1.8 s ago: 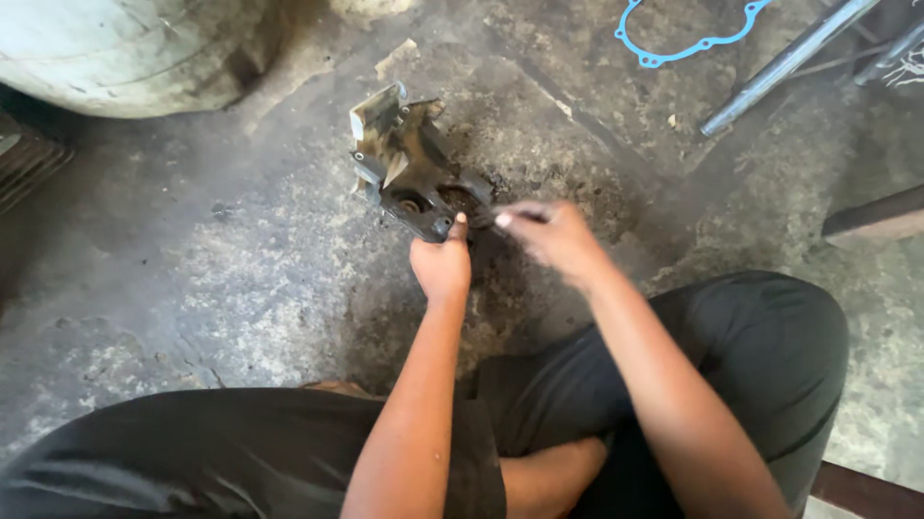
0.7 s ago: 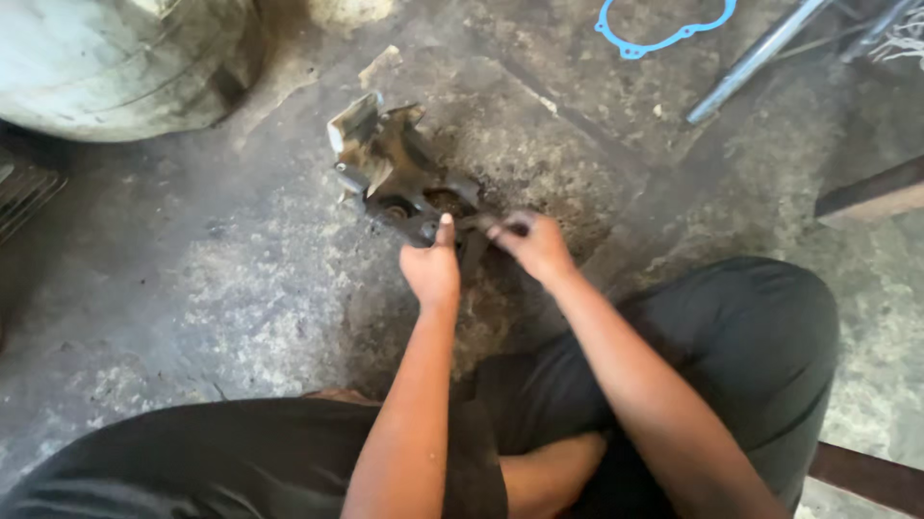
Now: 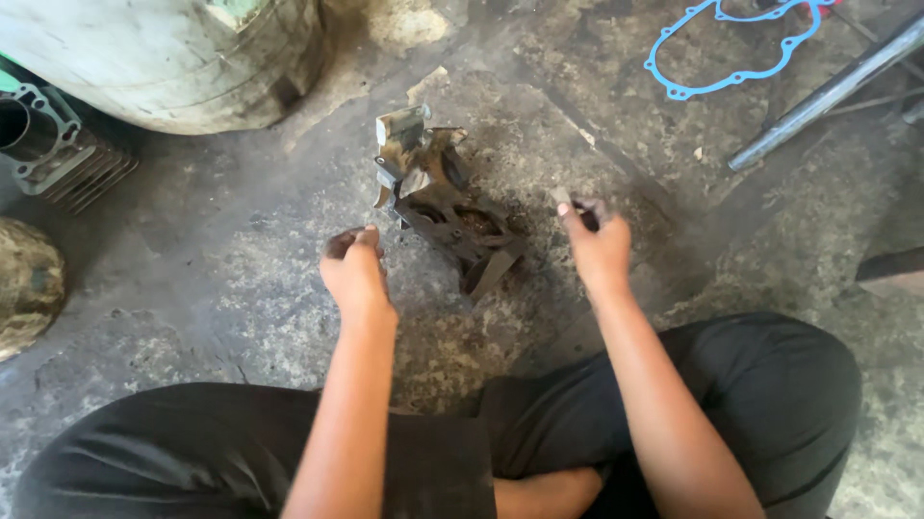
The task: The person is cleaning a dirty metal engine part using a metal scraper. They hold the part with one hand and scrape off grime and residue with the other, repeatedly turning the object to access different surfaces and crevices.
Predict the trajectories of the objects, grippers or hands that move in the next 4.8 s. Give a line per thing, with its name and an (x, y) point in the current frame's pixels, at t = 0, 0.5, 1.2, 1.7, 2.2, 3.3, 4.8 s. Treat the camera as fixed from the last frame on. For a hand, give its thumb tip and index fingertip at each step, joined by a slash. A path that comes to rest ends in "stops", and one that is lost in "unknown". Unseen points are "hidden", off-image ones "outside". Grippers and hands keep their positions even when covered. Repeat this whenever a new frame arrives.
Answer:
dirty metal engine casing: (445, 205) (445, 205) (443, 211) (435, 192) (438, 206) (463, 197) (435, 196)
flat metal scraper: (573, 208) (551, 233) (546, 222) (580, 225) (537, 213) (521, 199) (503, 232)
left hand: (372, 233)/(368, 235) (388, 177)/(349, 163) (392, 169)/(392, 153) (355, 157)/(341, 129) (368, 159)/(354, 133) (406, 200)/(396, 175) (411, 164)/(402, 164)
right hand: (566, 210)/(574, 208) (542, 242)/(554, 225) (539, 230)/(553, 214) (567, 217)/(570, 208) (527, 219)/(515, 215) (529, 209)/(525, 178) (507, 248)/(511, 227)

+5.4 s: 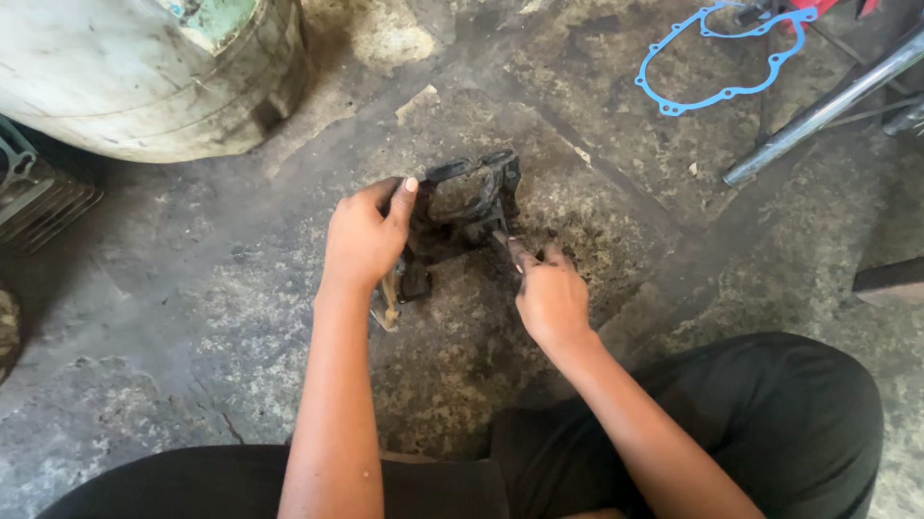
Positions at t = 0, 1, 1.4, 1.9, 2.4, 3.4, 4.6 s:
dirty metal engine casing: (448, 223) (480, 206) (474, 203) (474, 203) (454, 219) (446, 232) (445, 231)
flat metal scraper: (508, 248) (529, 239) (530, 243) (524, 245) (528, 256) (516, 251) (552, 243)
left hand: (414, 182)/(405, 187) (468, 210)/(449, 210) (462, 208)/(447, 207) (466, 209)/(447, 203) (435, 205)/(414, 210) (417, 231)/(409, 210) (414, 217)/(405, 201)
right hand: (533, 285)/(516, 245) (540, 260)/(540, 251) (540, 262)/(546, 256) (527, 250)/(529, 245) (533, 260)/(531, 264) (520, 247)/(536, 245) (580, 265)/(564, 237)

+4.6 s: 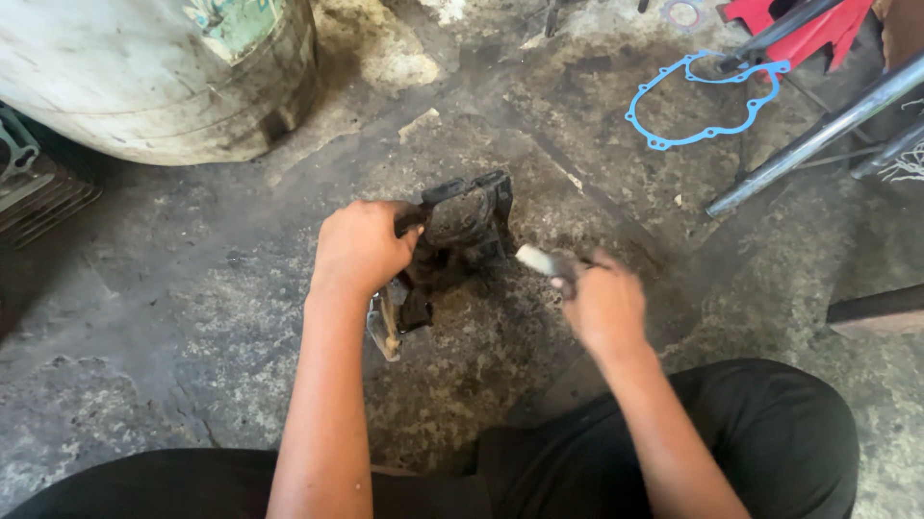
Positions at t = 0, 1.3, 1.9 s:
flat metal scraper: (546, 264) (502, 260) (483, 277)
right hand: (571, 286)/(556, 259) (513, 276)/(514, 256) (489, 294)/(494, 279)

